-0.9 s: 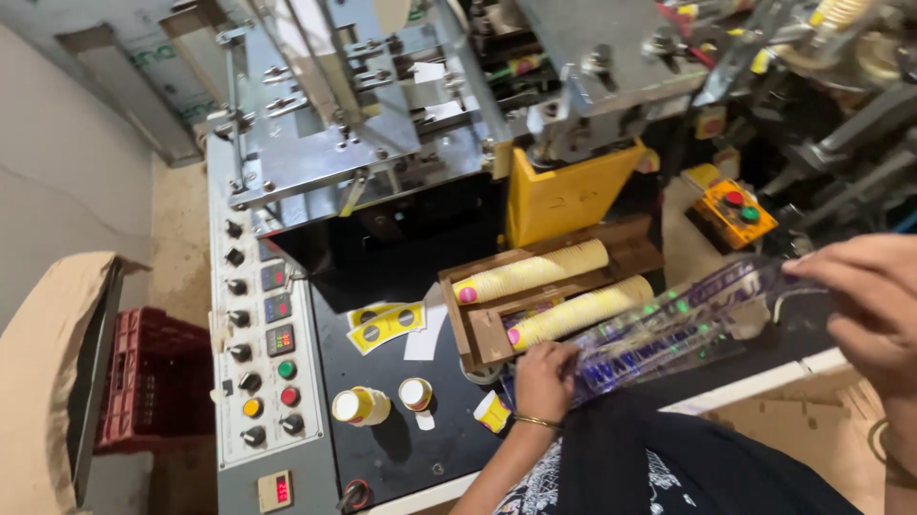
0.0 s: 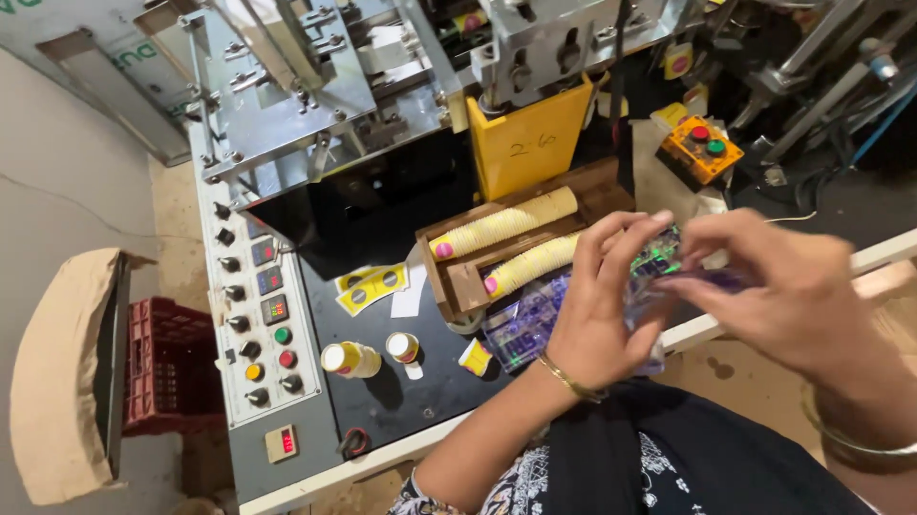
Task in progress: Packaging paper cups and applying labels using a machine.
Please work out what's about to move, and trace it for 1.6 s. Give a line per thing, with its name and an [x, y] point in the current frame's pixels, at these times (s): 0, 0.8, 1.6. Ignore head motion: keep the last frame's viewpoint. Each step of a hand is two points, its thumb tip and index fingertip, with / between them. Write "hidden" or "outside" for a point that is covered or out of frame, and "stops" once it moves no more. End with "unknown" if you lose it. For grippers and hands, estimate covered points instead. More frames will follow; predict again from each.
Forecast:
clear plastic sleeve with purple print: [671, 290] [699, 277] [732, 341]
left hand: [663, 308]/[641, 222] [510, 316]/[511, 310] [572, 330]/[579, 342]
right hand: [682, 281]/[695, 227] [856, 239]/[845, 243] [868, 353]/[844, 342]

